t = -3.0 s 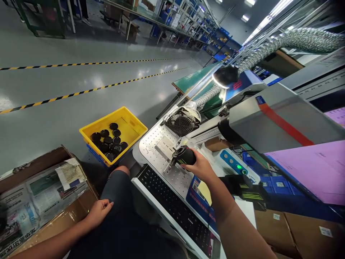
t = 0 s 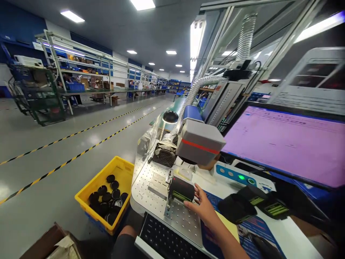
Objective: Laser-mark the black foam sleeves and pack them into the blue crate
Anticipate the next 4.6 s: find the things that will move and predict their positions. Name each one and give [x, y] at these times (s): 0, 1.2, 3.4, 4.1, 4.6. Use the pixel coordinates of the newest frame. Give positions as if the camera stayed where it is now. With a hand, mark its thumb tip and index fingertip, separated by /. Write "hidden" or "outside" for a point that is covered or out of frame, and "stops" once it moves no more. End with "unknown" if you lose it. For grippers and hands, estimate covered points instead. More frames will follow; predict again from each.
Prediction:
black sleeve with green label: [182, 190] [189, 179] [245, 200] stops
right hand: [185, 199]/[194, 183] [203, 196]/[209, 179] unknown

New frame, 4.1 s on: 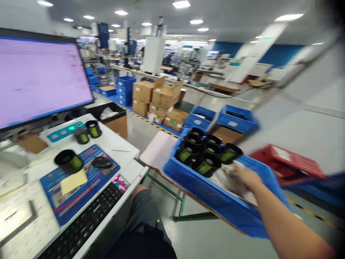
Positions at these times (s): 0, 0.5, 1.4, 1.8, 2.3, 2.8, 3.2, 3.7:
black sleeve with green label: [69, 162] [69, 162] [29, 204] [1, 241] outside outside outside outside

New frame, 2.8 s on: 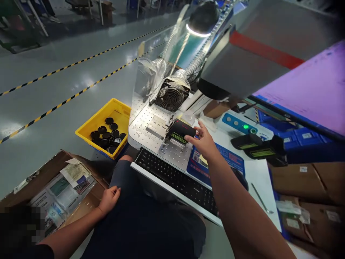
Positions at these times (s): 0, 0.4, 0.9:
right hand: [185, 135]/[198, 121] [183, 183]/[178, 175] [171, 190]/[165, 179]

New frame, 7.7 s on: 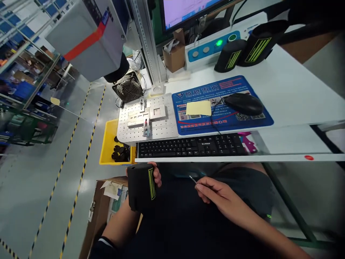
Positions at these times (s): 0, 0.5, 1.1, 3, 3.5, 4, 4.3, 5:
black sleeve with green label: [142, 186] [154, 186] [172, 197] hidden hidden [132, 182] [184, 187] [180, 210]
thin metal pry tool: [196, 182] [195, 181] [203, 198] hidden hidden hidden hidden hidden
black oval end cap: hidden hidden hidden [205, 166] [206, 166] [209, 167] [212, 158] [210, 163]
left hand: [135, 166]/[158, 166] [141, 169]/[164, 164] [179, 176]/[185, 173] unknown
right hand: [195, 184]/[198, 193] [198, 183]/[194, 189] [206, 200]/[189, 185] [215, 183]/[210, 168] [218, 181]/[211, 167] [220, 180]/[212, 165] [228, 174]/[215, 160] [221, 180]/[216, 163]

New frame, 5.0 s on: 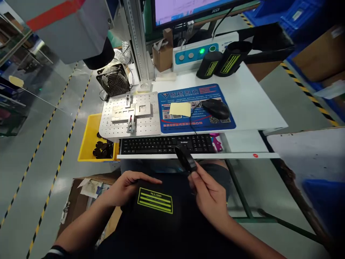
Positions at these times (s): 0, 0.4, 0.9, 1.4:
black sleeve with green label: [156, 204] [179, 197] [177, 198] [177, 196]
left hand: [147, 183]/[159, 183] [164, 182]/[177, 182] [165, 185]/[176, 182] [167, 184]/[176, 181]

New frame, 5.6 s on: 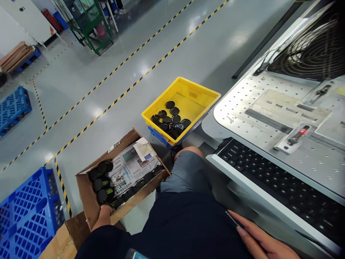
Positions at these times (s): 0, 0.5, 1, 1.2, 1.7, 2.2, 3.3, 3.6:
black sleeve with green label: hidden [107, 196] [160, 160] [235, 186] outside outside outside outside
thin metal pry tool: hidden [251, 229] [297, 256] outside outside outside outside outside

